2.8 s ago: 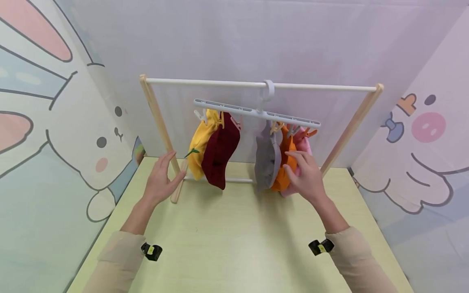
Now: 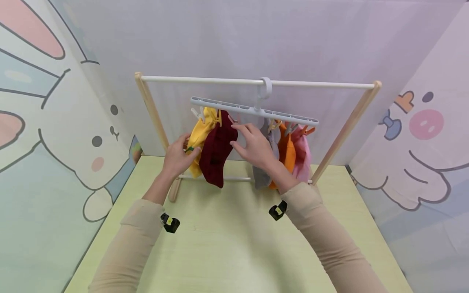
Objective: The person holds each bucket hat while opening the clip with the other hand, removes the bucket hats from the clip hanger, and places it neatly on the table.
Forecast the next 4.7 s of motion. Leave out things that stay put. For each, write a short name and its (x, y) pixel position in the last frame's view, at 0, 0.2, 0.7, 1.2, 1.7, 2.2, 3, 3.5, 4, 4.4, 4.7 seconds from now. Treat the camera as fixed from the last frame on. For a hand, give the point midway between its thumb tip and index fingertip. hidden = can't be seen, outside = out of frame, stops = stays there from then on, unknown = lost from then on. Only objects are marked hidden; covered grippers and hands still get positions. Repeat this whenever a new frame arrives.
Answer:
yellow bucket hat: (200, 137) (200, 137) (199, 143) (200, 149) (201, 154) (203, 161) (207, 175) (207, 180) (208, 181) (208, 185) (209, 186)
left hand: (194, 140) (194, 142) (194, 149) (195, 154) (197, 159) (199, 163) (204, 172) (207, 176) stops
right hand: (231, 134) (228, 134) (222, 134) (216, 133) (209, 134) (204, 133) (201, 137) (201, 140) stops

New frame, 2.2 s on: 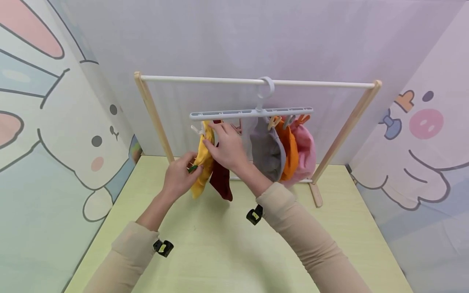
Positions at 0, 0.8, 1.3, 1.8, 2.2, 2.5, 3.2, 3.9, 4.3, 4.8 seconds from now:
yellow bucket hat: (204, 161) (208, 175) (209, 179) (209, 181) (209, 184) (210, 186) (207, 188) (198, 192) (192, 191) (181, 193)
left hand: (199, 163) (205, 172) (208, 176) (208, 178) (206, 179) (205, 178) (201, 181) (189, 187) (182, 188) (170, 191)
right hand: (205, 132) (202, 136) (202, 139) (202, 140) stops

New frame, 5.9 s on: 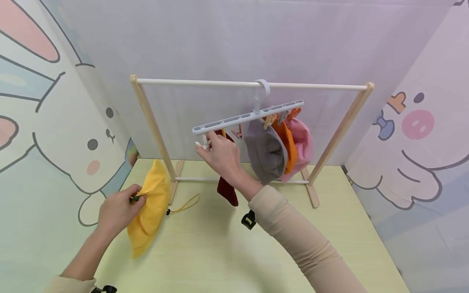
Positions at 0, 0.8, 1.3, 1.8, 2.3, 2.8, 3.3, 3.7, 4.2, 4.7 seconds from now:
yellow bucket hat: (152, 207) (133, 209) (122, 209) (115, 206) (118, 205) (128, 201) (137, 193) (129, 198) (123, 206) (124, 209)
left hand: (139, 197) (120, 193) (111, 193) (103, 189) (106, 190) (118, 195) (128, 202) (136, 206) (140, 212) (142, 219)

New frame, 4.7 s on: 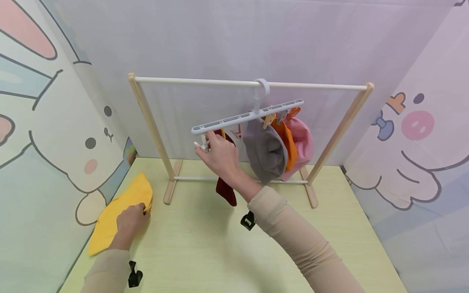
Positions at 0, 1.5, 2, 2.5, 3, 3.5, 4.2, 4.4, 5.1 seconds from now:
left hand: (140, 218) (147, 223) (147, 217) (154, 209) (163, 202) (174, 197) (186, 188) (189, 184) (202, 171)
right hand: (200, 145) (198, 143) (198, 142) (196, 139) (196, 138) (201, 137) (213, 133) (217, 132) (224, 133)

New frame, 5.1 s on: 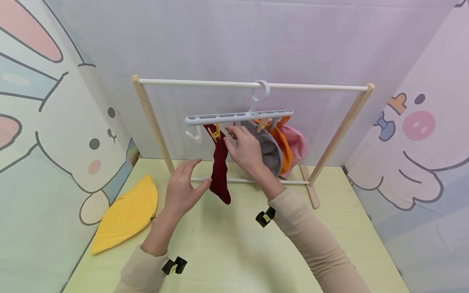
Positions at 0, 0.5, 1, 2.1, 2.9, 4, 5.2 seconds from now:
left hand: (204, 171) (216, 164) (220, 158) (217, 159) (217, 161) stops

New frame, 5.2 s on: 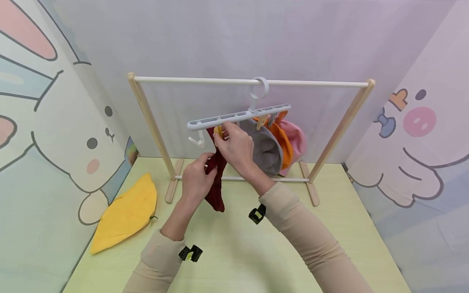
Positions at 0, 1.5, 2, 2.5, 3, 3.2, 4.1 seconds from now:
dark red bucket hat: (217, 172) (209, 178) (200, 178) (188, 182) (174, 188) (167, 190) (156, 200)
left hand: (213, 161) (203, 171) (194, 170) (181, 174) (166, 179) (160, 179) (148, 185)

